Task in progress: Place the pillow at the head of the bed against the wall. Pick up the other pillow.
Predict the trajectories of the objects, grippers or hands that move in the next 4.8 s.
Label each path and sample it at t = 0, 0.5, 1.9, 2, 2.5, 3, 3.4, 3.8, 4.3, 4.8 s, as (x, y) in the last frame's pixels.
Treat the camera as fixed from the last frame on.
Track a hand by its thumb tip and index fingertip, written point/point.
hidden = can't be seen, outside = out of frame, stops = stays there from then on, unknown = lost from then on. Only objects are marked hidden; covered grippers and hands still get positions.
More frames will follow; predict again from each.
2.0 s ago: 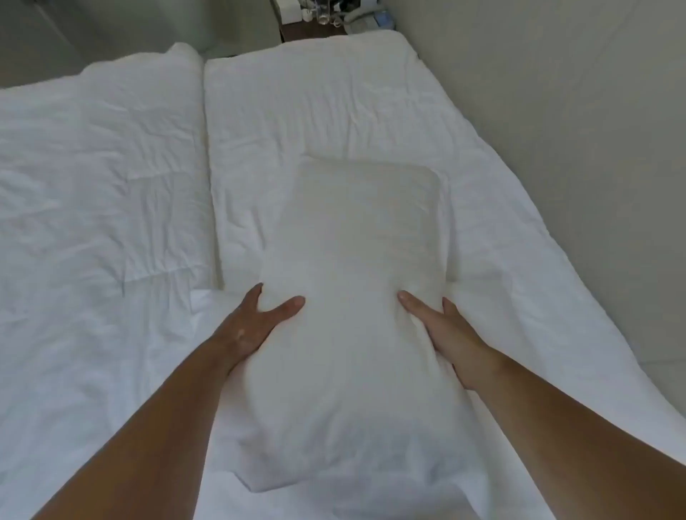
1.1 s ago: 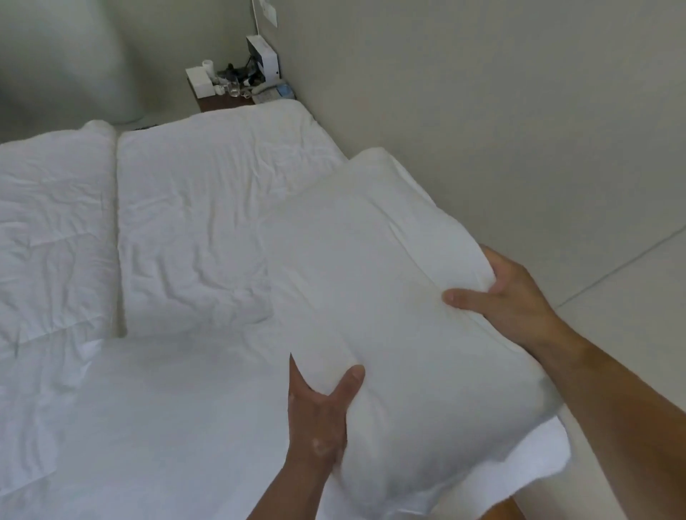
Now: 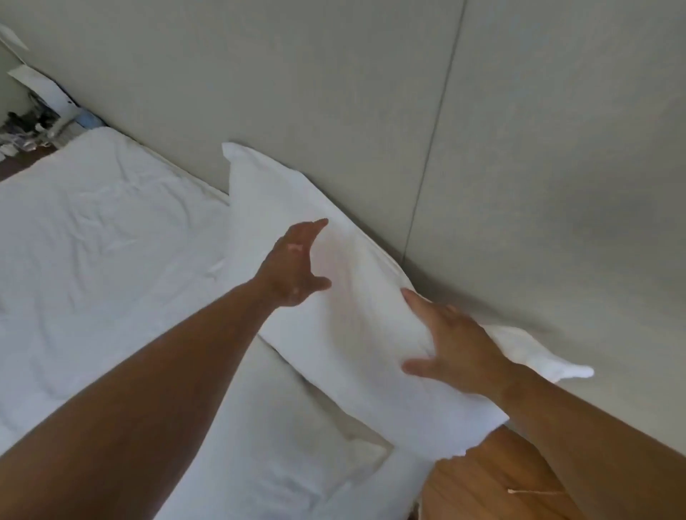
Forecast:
white pillow: (359, 316) (348, 316) (346, 278) (347, 280) (337, 296) stops
white pillow: (257, 450) (257, 450) (257, 450) (257, 450) (257, 450) (257, 450) (257, 450) (257, 450) outside outside
left hand: (333, 286)/(324, 218) (286, 272)/(315, 217) (272, 239)/(277, 208) (272, 230)/(283, 197) (248, 255)/(239, 200) (175, 515)/(155, 499) outside outside outside outside
right hand: (402, 366)/(406, 288) (414, 381)/(440, 318) (436, 324)/(452, 288) (435, 326)/(454, 287) (424, 353)/(428, 289) (319, 439)/(313, 403) (223, 453)/(210, 435) (118, 487)/(112, 449) (118, 476)/(130, 444) (102, 508)/(103, 492)

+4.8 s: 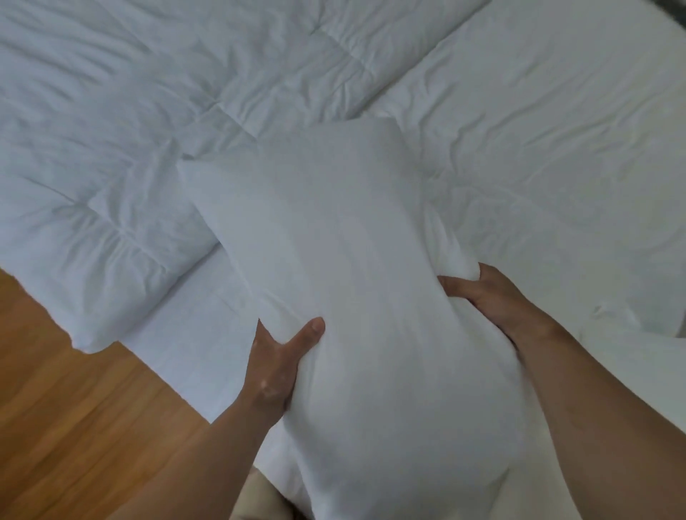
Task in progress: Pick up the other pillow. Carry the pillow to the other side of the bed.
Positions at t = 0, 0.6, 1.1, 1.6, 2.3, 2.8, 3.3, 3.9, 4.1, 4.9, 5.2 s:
white pillow: (370, 311) (243, 282) (31, 336) outside outside outside outside outside outside outside outside
left hand: (331, 324)/(308, 300) outside unknown
right hand: (432, 284)/(432, 269) (260, 342)/(290, 278) outside outside outside outside outside outside outside outside outside

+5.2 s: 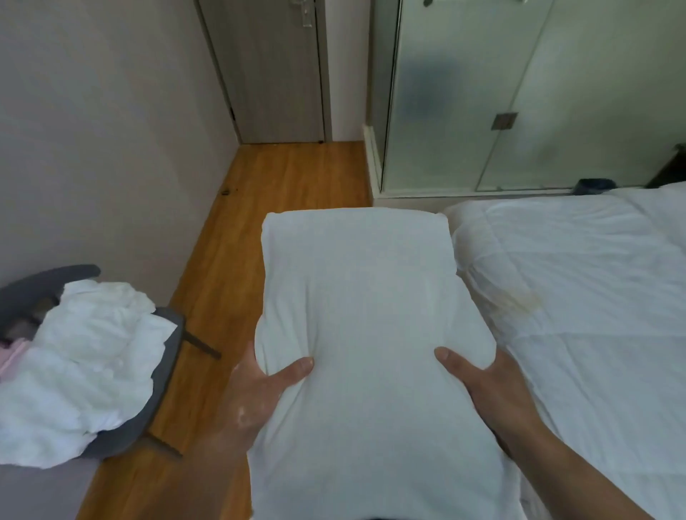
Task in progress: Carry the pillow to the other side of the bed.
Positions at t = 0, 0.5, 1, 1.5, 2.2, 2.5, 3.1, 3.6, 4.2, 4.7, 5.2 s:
white pillow: (373, 361) (373, 208) (411, 139) (436, 91) (513, 73) (547, 75) (617, 65) outside outside outside outside
left hand: (322, 352)/(276, 317) (340, 187)/(310, 180) (384, 123)/(354, 115) (415, 75)/(411, 82) (500, 51)/(497, 63) (537, 53)/(536, 69) (611, 46)/(612, 62) outside outside outside outside
right hand: (435, 350)/(451, 328) (415, 209)/(428, 210) (446, 139)/(455, 137) (465, 95)/(473, 96) (535, 80)/(542, 87) (566, 82)/(573, 88) (635, 68)/(643, 73) outside outside outside outside

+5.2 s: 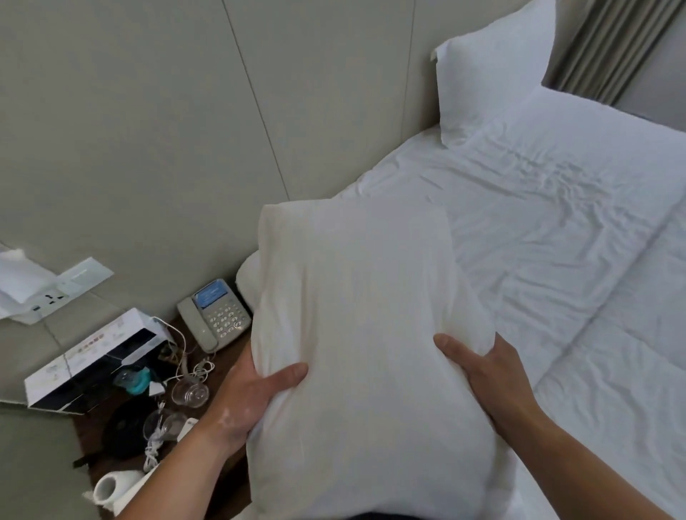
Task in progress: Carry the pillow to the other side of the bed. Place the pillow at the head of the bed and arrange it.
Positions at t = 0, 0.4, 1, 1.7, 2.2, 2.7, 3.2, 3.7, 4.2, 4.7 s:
white pillow: (370, 356) (384, 276) (344, 209) (333, 228) (317, 232) (321, 234) (317, 223) (295, 183) (296, 189) (291, 192)
left hand: (308, 368)/(283, 329) (342, 275)/(324, 248) (319, 182)/(326, 176) (304, 203)/(294, 209) (291, 214)/(285, 220) (277, 230)/(276, 235) (282, 230)/(271, 239) (257, 186)/(244, 185) (251, 189)/(236, 190) (243, 187)/(229, 190)
right hand: (439, 336)/(451, 322) (441, 266)/(457, 261) (381, 220)/(392, 219) (359, 236)/(365, 249) (336, 190)/(337, 179) (333, 195)/(324, 185) (342, 191)/(350, 183) (332, 143)/(342, 133) (348, 152)/(338, 131) (340, 152)/(341, 140)

